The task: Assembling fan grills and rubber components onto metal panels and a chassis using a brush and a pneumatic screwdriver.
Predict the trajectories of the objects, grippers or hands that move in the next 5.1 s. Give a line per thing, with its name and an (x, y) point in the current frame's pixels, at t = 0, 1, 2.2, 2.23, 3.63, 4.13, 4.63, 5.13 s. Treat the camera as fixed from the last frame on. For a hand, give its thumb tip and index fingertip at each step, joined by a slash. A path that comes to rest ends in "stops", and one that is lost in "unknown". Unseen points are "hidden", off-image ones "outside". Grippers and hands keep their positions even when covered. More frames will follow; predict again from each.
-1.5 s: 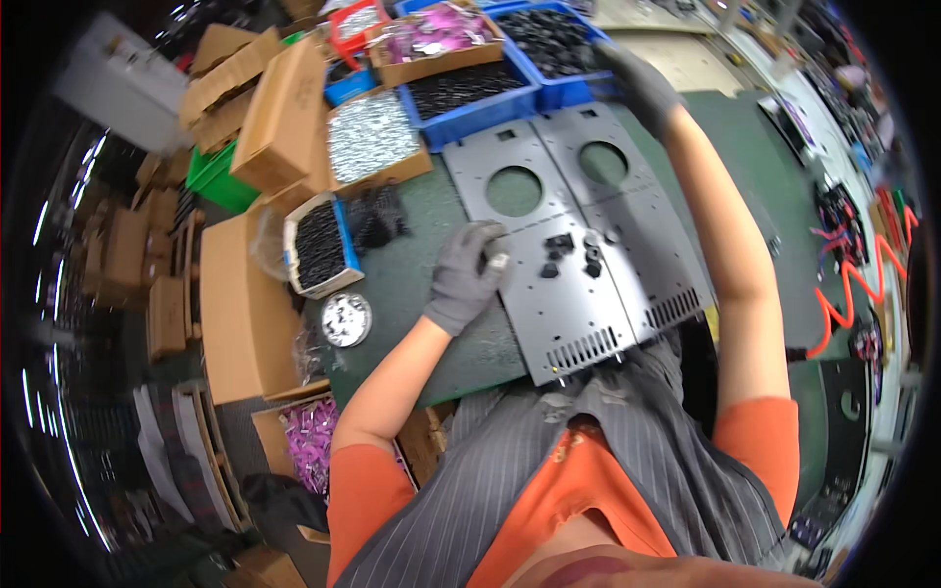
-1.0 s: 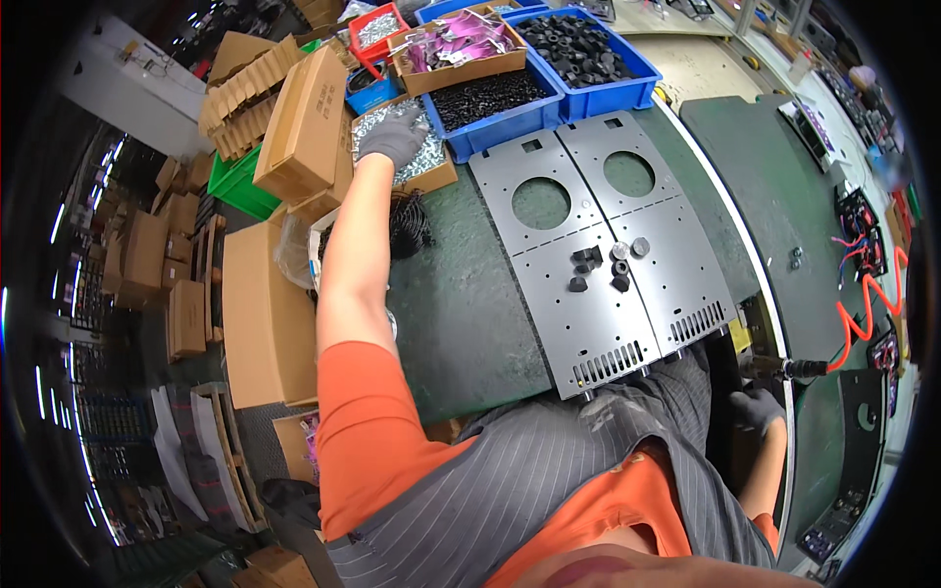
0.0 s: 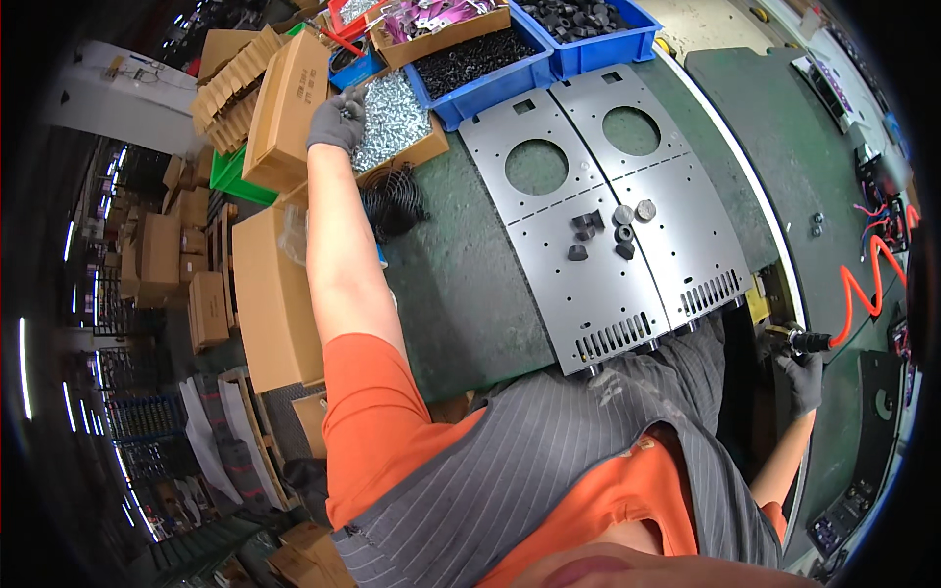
pneumatic screwdriver: (794, 341) (865, 377) (745, 327) (748, 327) (707, 332) (614, 372) (616, 328) (672, 316)
handful of silver screws: (351, 109) hidden (589, 322) (589, 322) hidden hidden (521, 330) (521, 325)
black rubber foot: (578, 253) (578, 253) (578, 253) (578, 253) hidden (583, 350) (573, 354) (573, 354)
left hand: (346, 90)/(352, 88) (433, 141)/(450, 128) (594, 294)/(618, 280) (596, 294)/(619, 281) (581, 312)/(576, 280) (588, 363)/(580, 337) (549, 328)/(553, 306) (520, 295)/(538, 274)
right hand: (783, 362)/(793, 326) (880, 374)/(891, 312) (782, 321)/(807, 269) (782, 323)/(808, 276) (743, 311)/(743, 249) (599, 360)/(611, 306) (577, 342)/(574, 296) (638, 319)/(610, 265)

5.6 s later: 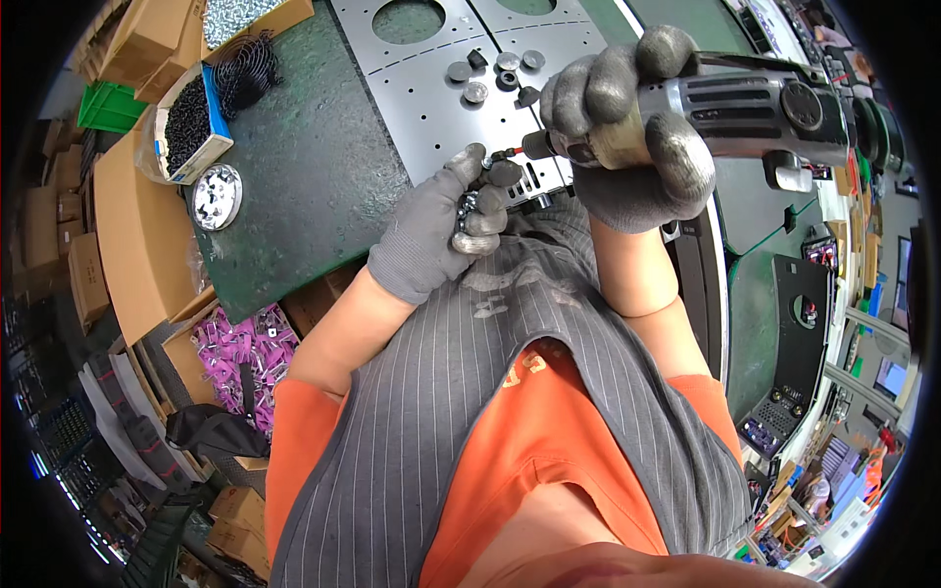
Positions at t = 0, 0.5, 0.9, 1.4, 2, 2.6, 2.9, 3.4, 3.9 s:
pneumatic screwdriver: (706, 118) (722, 125) (723, 137) (693, 130) (650, 108) (746, 121) (750, 139) (765, 161) (765, 155)
handful of silver screws: (468, 207) hidden hidden hidden (441, 135) (494, 172) (518, 186) (535, 195) hidden
black rubber foot: (473, 94) (473, 94) (505, 133) (538, 177) stops
left hand: (473, 148)/(503, 175) (487, 131)/(501, 144) (521, 148)/(518, 131) (540, 190)/(533, 165) (457, 100)/(473, 94) (501, 122)/(532, 130) (526, 134)/(561, 166) (548, 137)/(573, 184) (543, 121)/(541, 109)
right hand: (683, 145)/(664, 43) (733, 130)/(710, 59) (724, 140)/(703, 79) (641, 143)/(647, 90) (575, 149)/(575, 86) (722, 135)/(711, 48) (723, 158)/(720, 71) (749, 178)/(758, 104) (770, 171)/(751, 98)

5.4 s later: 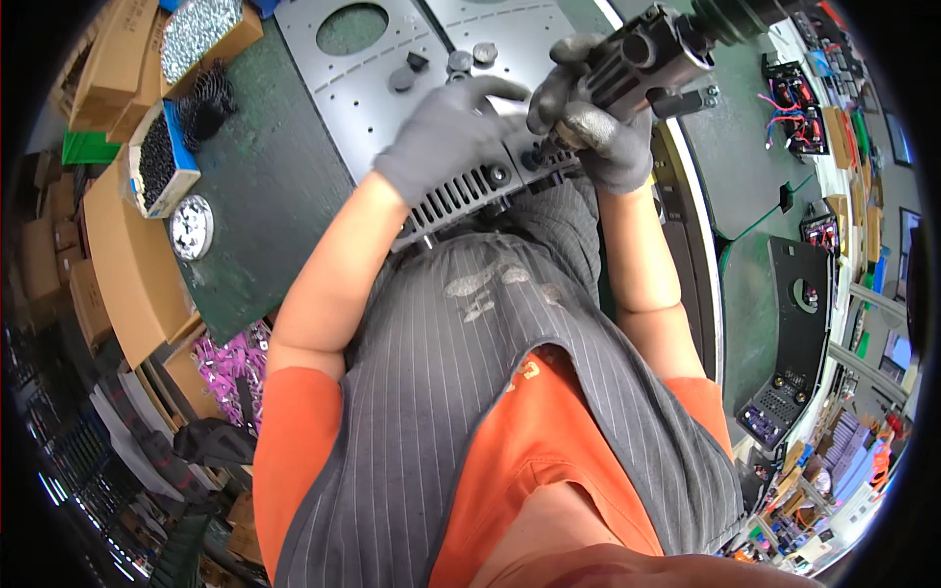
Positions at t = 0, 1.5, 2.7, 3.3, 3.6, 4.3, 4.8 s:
pneumatic screwdriver: (635, 68) (750, 149) (753, 146) (735, 111) (717, 89) (763, 133) (766, 205)
handful of silver screws: hidden (483, 174) hidden hidden hidden (465, 152) (485, 191)
black rubber foot: (457, 78) (457, 78) (522, 120) (615, 136) (623, 127) hidden hidden
left hand: (510, 115)/(512, 101) (493, 123)/(526, 128) (521, 131)/(507, 105) (613, 144)/(604, 125) (610, 135)/(604, 115) (478, 115)/(509, 106) (500, 159)/(542, 148)
right hand: (581, 120)/(567, 48) (730, 158)/(739, 55) (755, 149)/(744, 90) (708, 99)/(717, 72) (673, 93)/(684, 65) (746, 144)/(735, 58) (741, 224)/(759, 109)

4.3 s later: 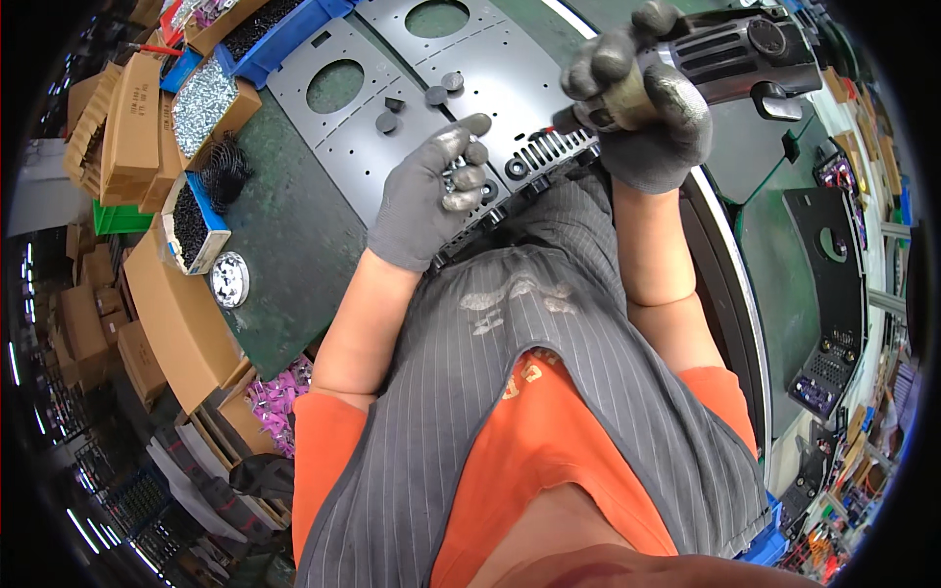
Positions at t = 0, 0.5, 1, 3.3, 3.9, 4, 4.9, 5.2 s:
pneumatic screwdriver: (698, 71) (686, 131) (671, 49) (583, 9) (618, 5) (623, 8) outside outside
handful of silver screws: (453, 173) (474, 204) hidden (434, 160) (436, 158) (434, 157) hidden hidden
black rubber foot: (437, 96) (437, 96) (437, 96) (437, 96) (437, 96) (437, 94) (434, 63) (424, 62)
left hand: (455, 138)/(484, 123) (479, 172)/(516, 155) (466, 92)/(459, 80) (431, 125)/(456, 114) (455, 110)/(474, 103) (459, 101)/(468, 93) (448, 76)/(434, 71) (438, 66)/(421, 53)
right hand: (681, 87)/(648, 9) (676, 162)/(630, 40) (658, 58)/(631, 6) (573, 32)/outside (628, 7)/outside (627, 1)/outside outside outside

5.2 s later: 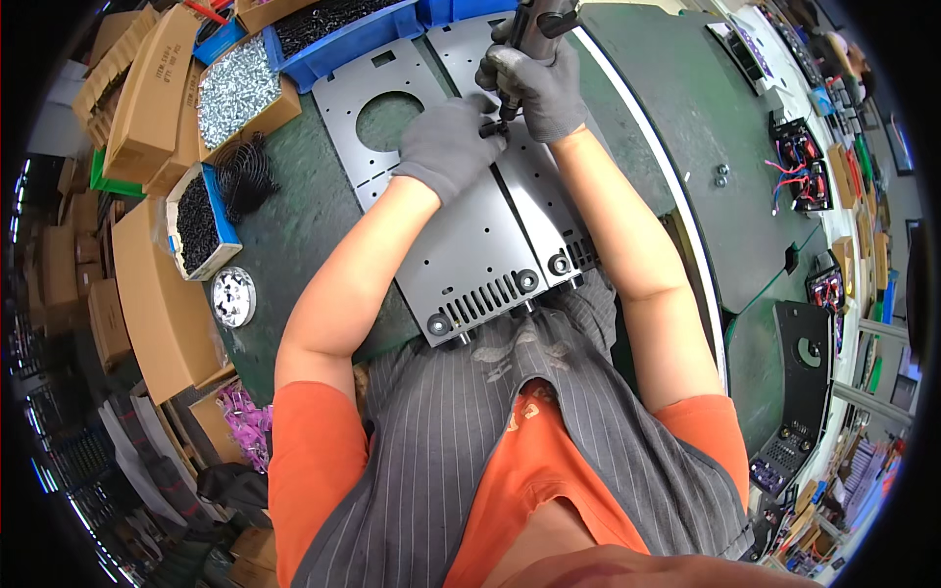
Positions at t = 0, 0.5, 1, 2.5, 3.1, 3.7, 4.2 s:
pneumatic screwdriver: (532, 32) (561, 45) (670, 168) (492, 42) (485, 39) (637, 157) (689, 205)
handful of silver screws: hidden (390, 193) (446, 249) hidden (390, 172) (427, 249) (448, 280)
left hand: (500, 129)/(484, 107) (393, 148)/(406, 133) (461, 201)/(484, 187) (464, 157)/(458, 141) (396, 140)/(412, 127) (424, 205)/(458, 210) (457, 227)/(490, 249)
right hand: (502, 53)/(501, 34) (540, 43)/(537, 17) (661, 197)/(666, 98) (454, 68)/(467, 36) (440, 78)/(442, 49) (597, 179)/(584, 56) (660, 225)/(643, 116)

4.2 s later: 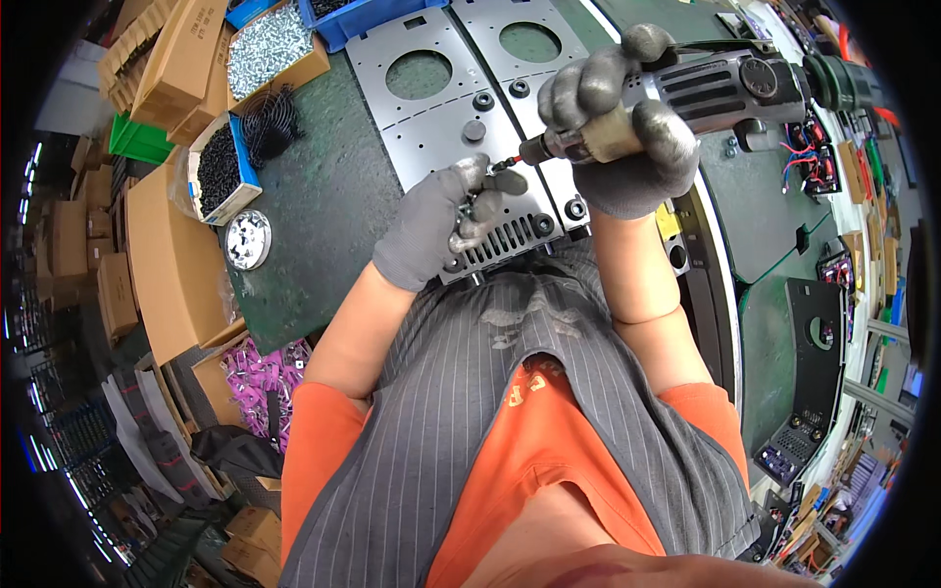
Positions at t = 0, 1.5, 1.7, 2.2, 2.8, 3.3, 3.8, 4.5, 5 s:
pneumatic screwdriver: (688, 103) (378, 32) (377, 23) (509, 18) (536, 101) (525, 127) (519, 122) (528, 135) (559, 81)
black rubber foot: (473, 131) (395, 137) stops
handful of black screws: hidden hidden hidden hidden hidden hidden hidden (202, 186) (406, 214)
left hand: (476, 164)/(506, 186) (412, 148)/(402, 137) (410, 142)/(401, 133) (324, 45)/(322, 43) (224, 85)/(229, 60) (226, 58)/(227, 47) (246, 185)/(233, 169) (195, 159)/(209, 153) (403, 167)/(413, 199)
right hand: (665, 123)/(638, 30) (353, 73)/(355, 52) (349, 75)/(351, 49) (455, 84)/(438, 25) (496, 162)/(473, 104) (484, 192)/(466, 132) (486, 186)/(463, 131) (502, 193)/(476, 136) (569, 121)/outside

